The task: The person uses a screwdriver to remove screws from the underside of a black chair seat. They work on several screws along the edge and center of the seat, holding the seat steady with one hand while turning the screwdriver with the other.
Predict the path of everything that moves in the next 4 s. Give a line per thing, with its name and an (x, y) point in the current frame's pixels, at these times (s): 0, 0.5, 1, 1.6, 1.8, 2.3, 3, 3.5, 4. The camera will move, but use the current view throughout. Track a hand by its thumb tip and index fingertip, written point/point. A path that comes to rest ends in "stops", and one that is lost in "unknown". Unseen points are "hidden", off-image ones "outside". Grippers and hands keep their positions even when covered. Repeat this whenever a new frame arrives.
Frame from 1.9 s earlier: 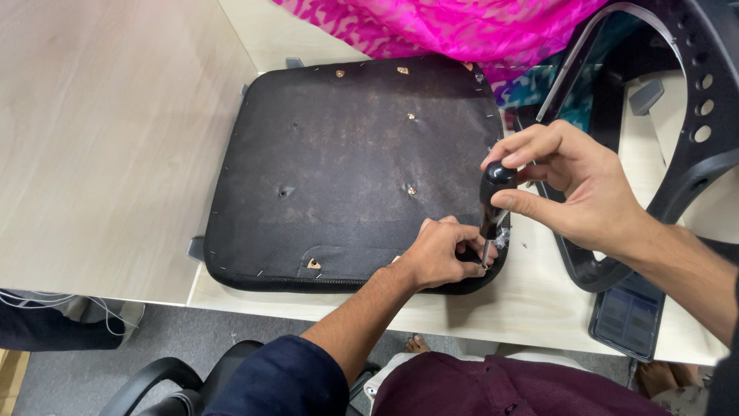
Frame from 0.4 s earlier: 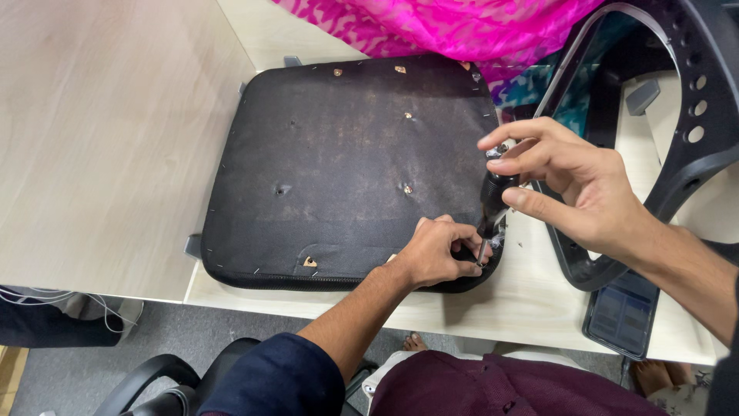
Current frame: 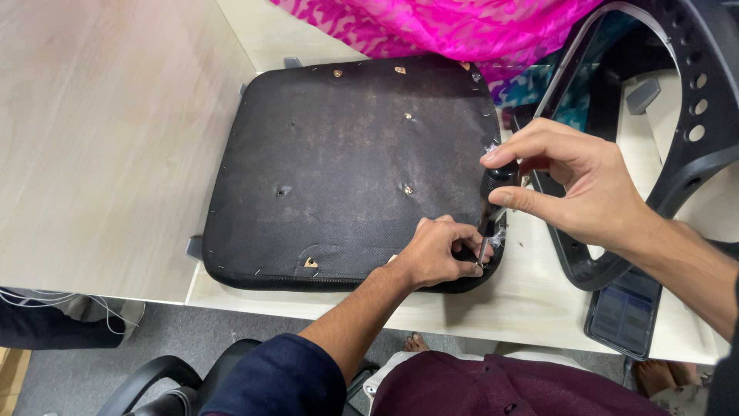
right hand: (501, 201)/(495, 164) (524, 192)/(530, 174) (519, 196)/(526, 175) (507, 206)/(512, 185) (494, 198)/(499, 177) (489, 206)/(496, 182) (520, 202)/(513, 178) (516, 194)/(522, 165) (511, 204)/(516, 173)

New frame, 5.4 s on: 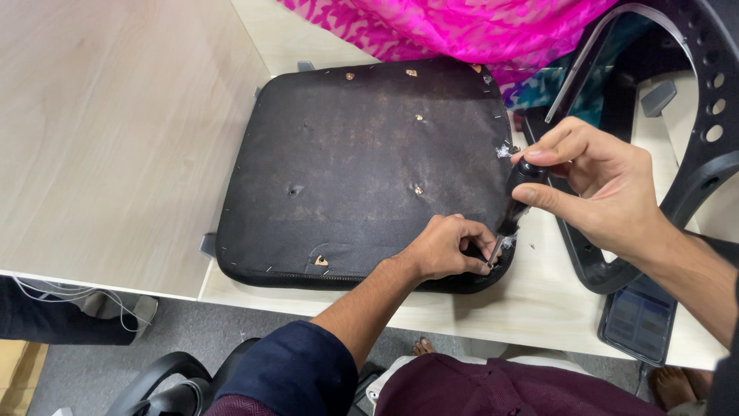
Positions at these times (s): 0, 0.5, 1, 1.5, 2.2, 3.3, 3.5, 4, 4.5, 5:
right hand: (522, 193)/(528, 169) (531, 206)/(527, 173) (526, 208)/(527, 181) (518, 209)/(525, 177) (524, 206)/(528, 174) (523, 205)/(517, 170) (518, 211)/(518, 169) (523, 197)/(513, 165) (524, 200)/(511, 170) (519, 207)/(528, 171)

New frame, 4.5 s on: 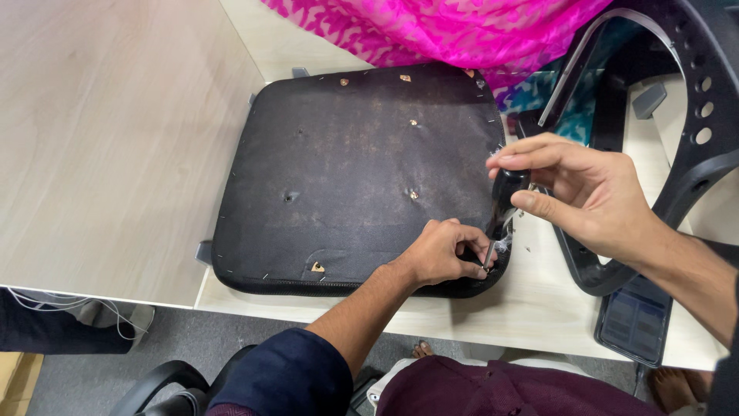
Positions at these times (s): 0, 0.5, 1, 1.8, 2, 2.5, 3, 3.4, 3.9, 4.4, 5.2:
right hand: (520, 203)/(506, 173) (515, 209)/(523, 174) (514, 208)/(507, 174) (508, 211)/(509, 173) (506, 225)/(511, 187) (516, 211)/(513, 175) (520, 212)/(515, 182) (514, 221)/(523, 181) (515, 208)/(513, 180) (521, 209)/(520, 184) (519, 201)/(521, 176)

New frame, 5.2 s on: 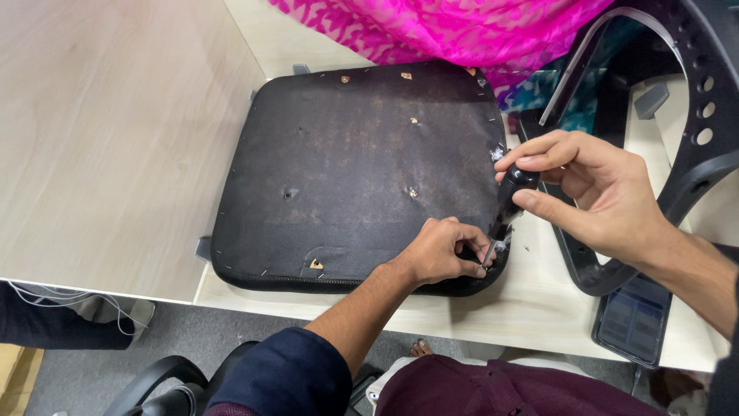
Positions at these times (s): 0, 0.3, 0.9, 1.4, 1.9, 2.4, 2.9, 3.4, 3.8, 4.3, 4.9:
right hand: (521, 198)/(523, 173) (512, 206)/(524, 177) (517, 203)/(517, 177) (506, 211)/(509, 186) (507, 205)/(511, 171) (514, 206)/(504, 178) (506, 205)/(510, 177) (519, 205)/(512, 169) (515, 212)/(522, 174) (527, 205)/(524, 170) (531, 197)/(534, 165)

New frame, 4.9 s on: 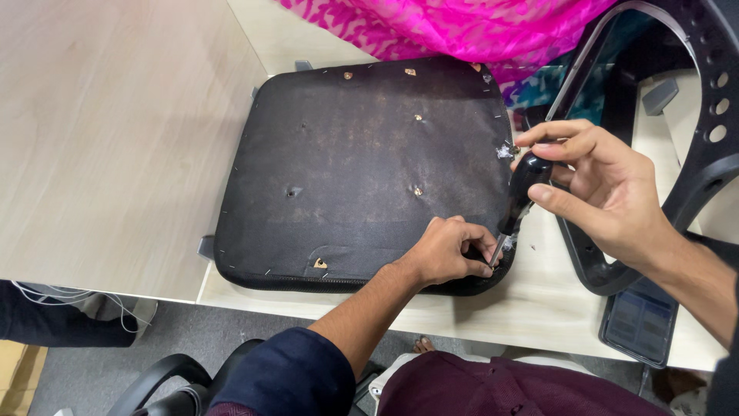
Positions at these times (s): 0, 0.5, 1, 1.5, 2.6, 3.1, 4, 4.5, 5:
right hand: (537, 194)/(540, 161) (518, 204)/(529, 170) (528, 199)/(528, 170) (521, 205)/(529, 172) (523, 216)/(541, 181) (537, 203)/(540, 172) (531, 197)/(536, 168) (522, 200)/(542, 168) (530, 206)/(528, 166)

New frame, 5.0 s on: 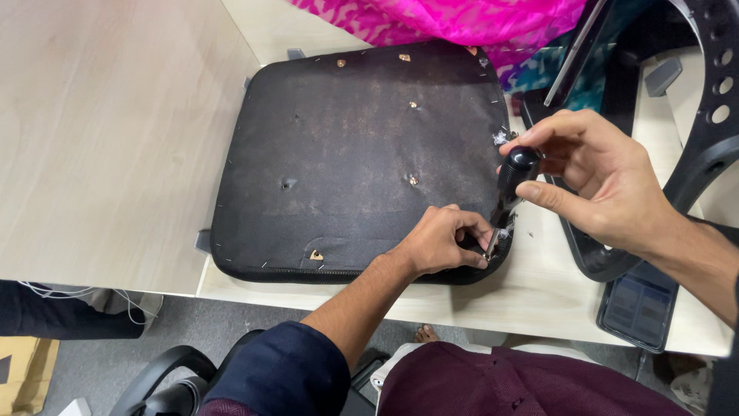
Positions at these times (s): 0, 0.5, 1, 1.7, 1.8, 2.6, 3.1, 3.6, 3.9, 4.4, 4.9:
right hand: (525, 193)/(523, 152) (528, 207)/(529, 173) (514, 207)/(534, 169) (525, 200)/(526, 161) (520, 206)/(526, 167) (521, 198)/(521, 161) (520, 189)/(520, 158) (526, 208)/(533, 173) (508, 195)/(516, 161) (531, 193)/(535, 163) (535, 188)/(533, 158)

